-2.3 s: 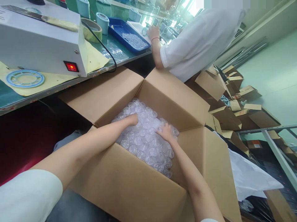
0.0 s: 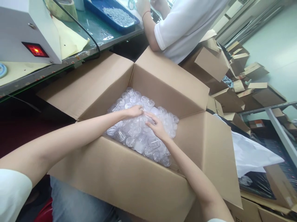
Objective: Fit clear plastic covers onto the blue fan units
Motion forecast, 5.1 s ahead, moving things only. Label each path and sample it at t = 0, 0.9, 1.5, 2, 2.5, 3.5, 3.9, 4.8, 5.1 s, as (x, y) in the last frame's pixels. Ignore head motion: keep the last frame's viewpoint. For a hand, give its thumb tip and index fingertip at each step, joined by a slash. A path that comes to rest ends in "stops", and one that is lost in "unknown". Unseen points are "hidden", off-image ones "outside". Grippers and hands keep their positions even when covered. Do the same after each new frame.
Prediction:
bunch of thin clear plastic bags: (143, 120) (145, 117) (143, 113) (149, 122) (146, 118) (150, 114) (146, 112) (150, 117) (149, 117)
left hand: (144, 113)/(144, 112) (141, 112)/(140, 111) (134, 107)/(140, 105) (149, 114)/(149, 112) (139, 114)/(139, 113) (148, 107)/(146, 109) (142, 105)/(141, 108) (142, 113)/(138, 114) (142, 115)/(136, 115)
right hand: (146, 120)/(145, 114) (148, 120)/(149, 122) (146, 117)/(147, 115) (150, 109)/(150, 110) (152, 118)/(153, 118) (160, 102)/(158, 105) (150, 106)/(148, 106) (165, 107)/(166, 107) (160, 110)/(160, 110)

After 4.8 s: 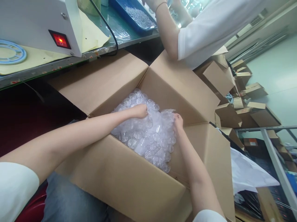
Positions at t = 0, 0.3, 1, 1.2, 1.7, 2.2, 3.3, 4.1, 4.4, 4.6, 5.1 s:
bunch of thin clear plastic bags: (154, 121) (153, 121) (151, 115) (153, 116) (160, 122) (155, 117) (153, 125) (157, 121) (153, 126) (154, 122) (153, 122)
left hand: (149, 116)/(145, 117) (148, 118)/(143, 117) (148, 101)/(148, 106) (150, 101)/(151, 106) (159, 115)/(155, 118) (153, 107)/(151, 111) (158, 119)/(152, 118) (155, 115)/(154, 105) (157, 125)/(153, 122) (152, 116)/(151, 117) (150, 112)/(151, 109)
right hand: (170, 113)/(170, 113) (164, 116)/(165, 115) (170, 112)/(169, 114) (179, 112)/(177, 115) (180, 106)/(177, 115) (176, 100)/(163, 105) (165, 115)/(160, 118) (166, 117)/(166, 121) (156, 115)/(155, 120) (169, 111)/(166, 113) (167, 120)/(169, 119)

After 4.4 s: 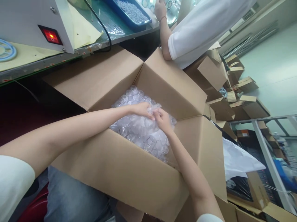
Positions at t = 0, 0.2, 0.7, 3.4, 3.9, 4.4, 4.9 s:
bunch of thin clear plastic bags: (149, 121) (150, 118) (149, 118) (141, 118) (156, 125) (148, 112) (152, 119)
left hand: (153, 120)/(149, 117) (149, 112)/(147, 113) (146, 108)/(147, 105) unknown
right hand: (151, 110)/(151, 115) (164, 106)/(162, 109) (163, 116)/(165, 115) (139, 128)/(140, 131) (162, 108)/(161, 113) (157, 118)/(158, 117) (162, 115)/(163, 116)

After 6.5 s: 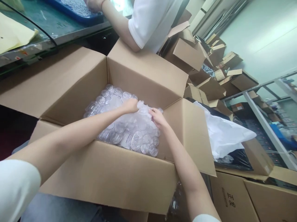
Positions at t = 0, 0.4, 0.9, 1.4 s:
bunch of thin clear plastic bags: (142, 113) (136, 110) (139, 120) (137, 115)
left hand: (143, 107)/(141, 105) (137, 106)/(137, 106) (138, 120)/(141, 117) (144, 100)/(141, 107)
right hand: (146, 108)/(146, 112) (145, 113)/(145, 113) (142, 116)/(143, 117) (143, 112)/(141, 109)

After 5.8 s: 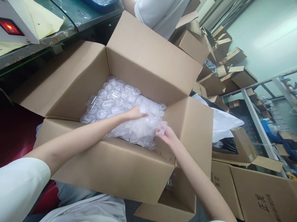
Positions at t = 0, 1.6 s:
bunch of thin clear plastic bags: (142, 125) (121, 125)
left hand: (148, 115)/(146, 115) (133, 119)/(131, 115)

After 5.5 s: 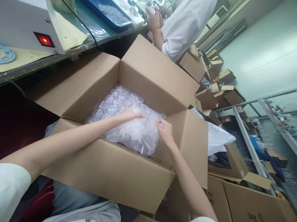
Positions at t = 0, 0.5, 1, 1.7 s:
right hand: (154, 121)/(155, 126) (151, 109)/(152, 107) (152, 109)/(153, 110) (151, 116)/(152, 115)

